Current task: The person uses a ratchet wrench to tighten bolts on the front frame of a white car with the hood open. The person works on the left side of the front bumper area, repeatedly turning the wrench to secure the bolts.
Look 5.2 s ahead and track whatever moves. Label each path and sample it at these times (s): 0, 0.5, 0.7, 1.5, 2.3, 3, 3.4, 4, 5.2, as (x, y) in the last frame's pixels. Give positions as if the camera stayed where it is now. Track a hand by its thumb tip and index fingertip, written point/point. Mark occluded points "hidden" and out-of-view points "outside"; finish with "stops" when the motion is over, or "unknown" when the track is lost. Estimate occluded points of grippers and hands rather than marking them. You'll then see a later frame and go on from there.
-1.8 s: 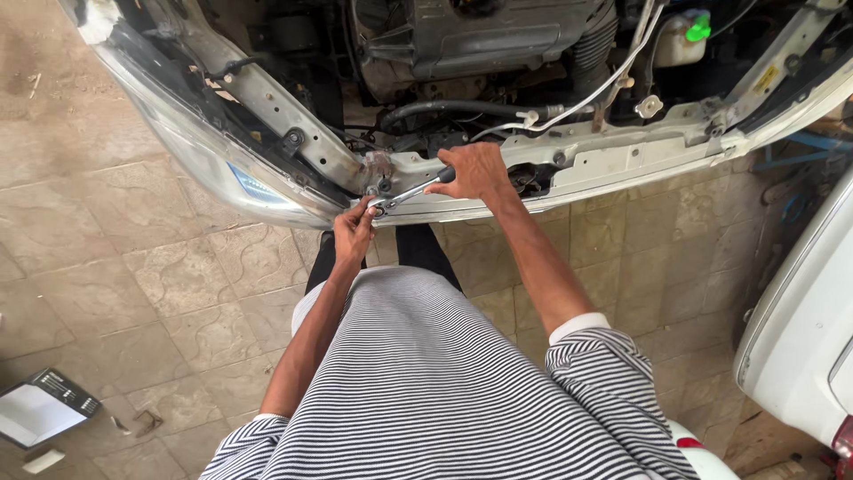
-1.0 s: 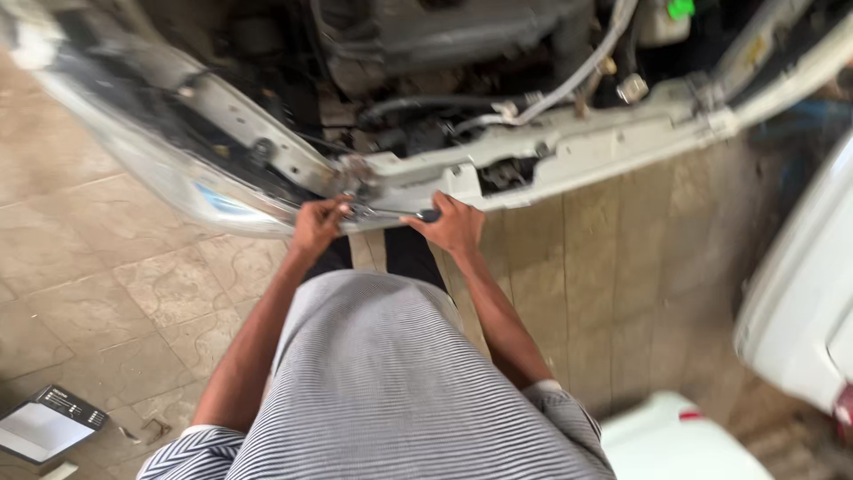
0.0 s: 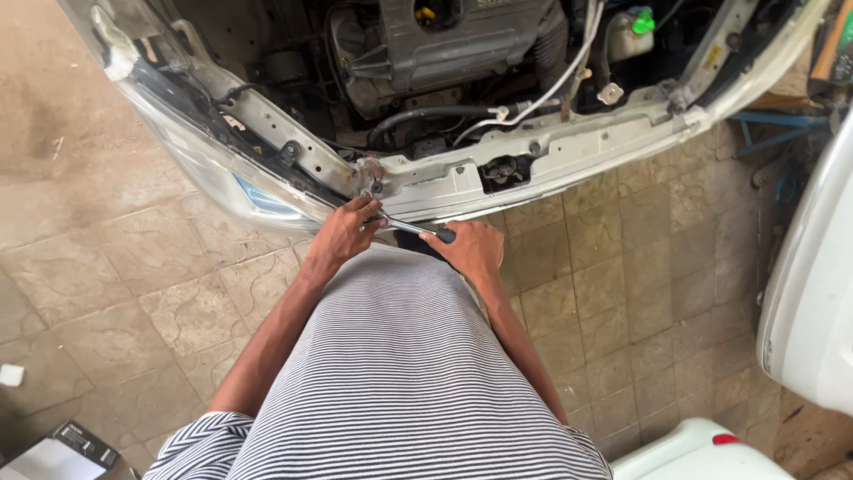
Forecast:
chrome ratchet wrench with black grip: (414, 228) (413, 240) (409, 239) (398, 179) (408, 182) (406, 221) (408, 217) (382, 174) (403, 224)
left hand: (384, 224)/(382, 205) (364, 225)/(359, 206) (366, 221)/(365, 204) (365, 212)/(364, 217) (370, 209)/(366, 206) (368, 201)/(364, 196) (365, 207)/(361, 199) (374, 217)/(381, 219) (360, 201)/(364, 192)
right hand: (422, 237)/(450, 231) (422, 255)/(441, 255) (418, 249)/(437, 245) (409, 181)/(415, 148) (419, 186)/(438, 158) (411, 229)/(433, 226) (413, 228)/(431, 221) (395, 169)/(400, 139) (406, 233)/(423, 231)

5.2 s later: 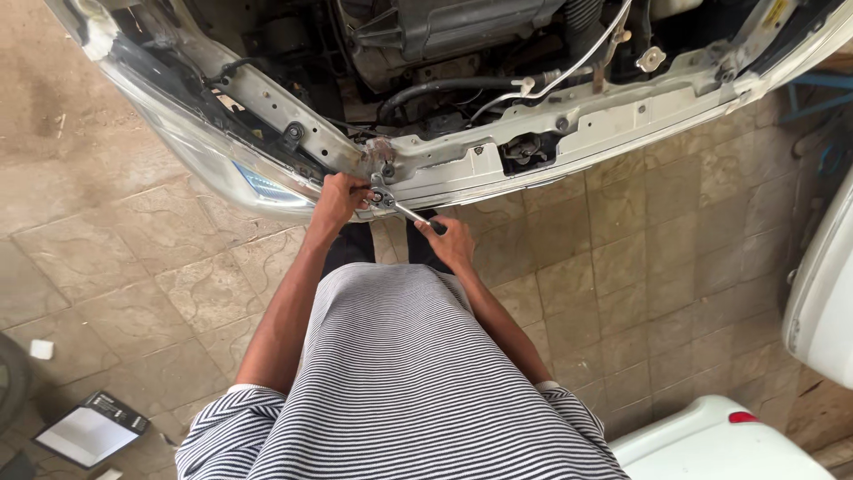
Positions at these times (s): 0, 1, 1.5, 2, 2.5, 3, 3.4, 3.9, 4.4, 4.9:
chrome ratchet wrench with black grip: (412, 215) (404, 171) (404, 177) (409, 179) (405, 227) (409, 211) (390, 169) (387, 170) (399, 172) (398, 218)
left hand: (366, 191)/(370, 181) (373, 191)/(380, 198) (382, 190)/(383, 204) (382, 192)/(376, 202) (386, 187)/(375, 192) (365, 199)/(365, 205) (367, 204)/(376, 210) (365, 204)/(376, 208) (368, 202)/(369, 196) (368, 177)/(367, 179)
right hand: (415, 224)/(433, 221) (413, 180)/(427, 146) (416, 180)/(433, 148) (421, 184)/(444, 161) (406, 235)/(406, 246) (418, 218)/(442, 211) (398, 165)/(411, 140) (397, 166)/(408, 142) (413, 171)/(430, 144) (405, 228)/(410, 238)

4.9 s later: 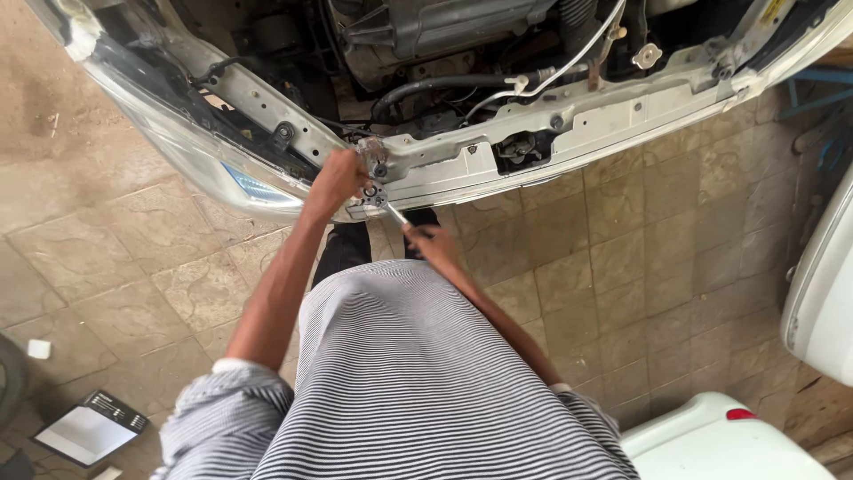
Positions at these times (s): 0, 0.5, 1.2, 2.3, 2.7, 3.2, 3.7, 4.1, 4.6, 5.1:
chrome ratchet wrench with black grip: (399, 217) (406, 191) (384, 161) (384, 225) (403, 184) (382, 169) (401, 210) (399, 213) (384, 166) (384, 170)
left hand: (367, 176)/(367, 178) (360, 209)/(363, 201) (369, 202)/(368, 194) (382, 161)/(383, 160) (361, 200)/(362, 202) (364, 205)/(363, 197) (364, 184)/(364, 182) (358, 185)/(361, 178) (367, 206)/(365, 195) (363, 206)/(360, 194)
right hand: (405, 228)/(411, 238) (416, 195)/(441, 181) (396, 157)/(405, 122) (385, 232)/(378, 247) (416, 188)/(443, 173) (392, 165)/(403, 132) (412, 219)/(417, 225) (405, 223)/(417, 225) (394, 163)/(404, 137) (393, 169)/(413, 141)

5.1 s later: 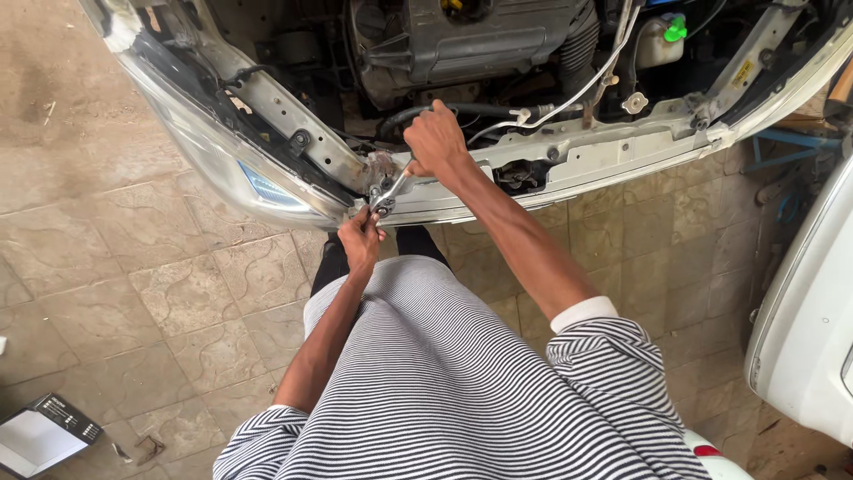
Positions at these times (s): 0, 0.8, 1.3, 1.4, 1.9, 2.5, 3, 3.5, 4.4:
chrome ratchet wrench with black grip: (400, 180) (396, 232) (403, 196) (402, 185) (409, 193) (403, 175) (415, 202) (388, 236) (390, 174)
left hand: (374, 213)/(372, 202) (376, 173)/(378, 169) (370, 216)/(373, 217) (376, 217)/(382, 218) (374, 219)/(377, 217) (373, 206)/(377, 213) (371, 203)/(370, 200) (392, 182)/(397, 177) (373, 212)/(369, 205)
right hand: (410, 180)/(432, 154) (399, 238)/(400, 251) (420, 197)/(447, 183) (415, 184)/(430, 163) (423, 197)/(447, 174) (417, 171)/(435, 144) (428, 209)/(448, 198) (391, 239)/(383, 255) (399, 168)/(411, 136)

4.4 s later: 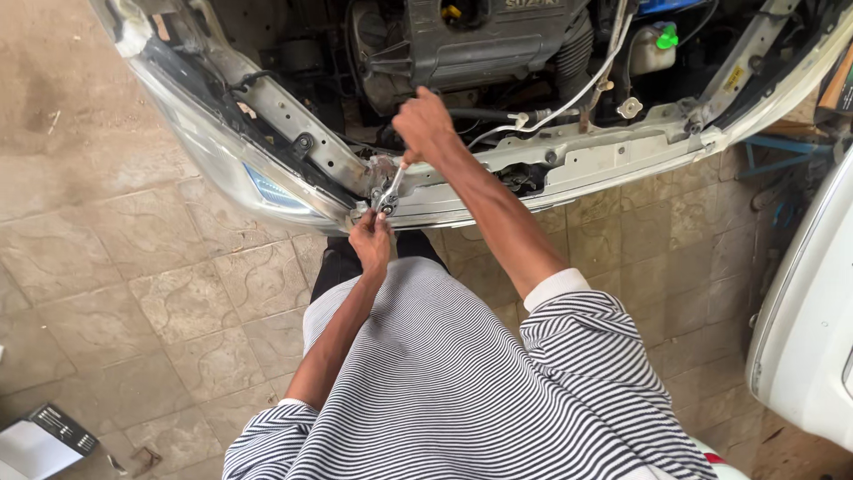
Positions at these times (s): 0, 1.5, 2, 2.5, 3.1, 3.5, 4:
chrome ratchet wrench with black grip: (399, 176) (423, 185) (421, 218) (413, 222) (373, 153) (365, 146) (345, 184)
left hand: (380, 214)/(376, 207) (294, 329)/(298, 325) (286, 298)/(292, 293) (273, 282)/(279, 275) (288, 337)/(294, 328) (304, 334)/(308, 324) (310, 318)/(314, 309)
right hand: (408, 169)/(420, 138) (436, 192)/(453, 168) (430, 226)/(451, 218) (417, 236)/(440, 237) (390, 164)/(414, 135) (378, 152)/(407, 127) (351, 199)/(370, 225)

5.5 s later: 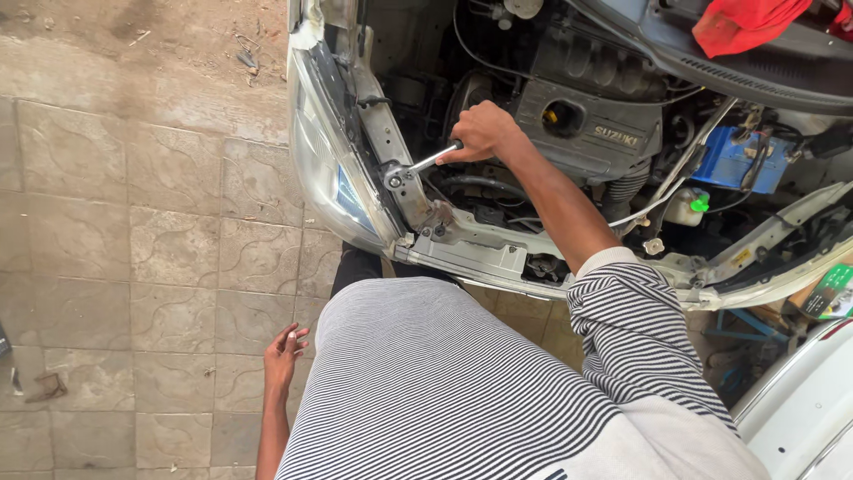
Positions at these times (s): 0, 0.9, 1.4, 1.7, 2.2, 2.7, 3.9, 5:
chrome ratchet wrench with black grip: (425, 163) (388, 188) (432, 181) (422, 169) (431, 175) (426, 169) (401, 206) (444, 266)
left hand: (294, 328)/(298, 320) (292, 296)/(297, 288) (292, 346)/(298, 337) (294, 358)/(298, 349) (285, 350)/(289, 341) (289, 347)/(293, 338) (301, 300)/(301, 289) (426, 224)/(431, 215)
right hand: (441, 167)/(472, 144) (393, 203)/(407, 230) (446, 188)/(481, 172) (437, 175)/(471, 162) (447, 181)/(476, 165) (440, 175)/(476, 163) (407, 220)/(419, 250) (449, 283)/(464, 302)

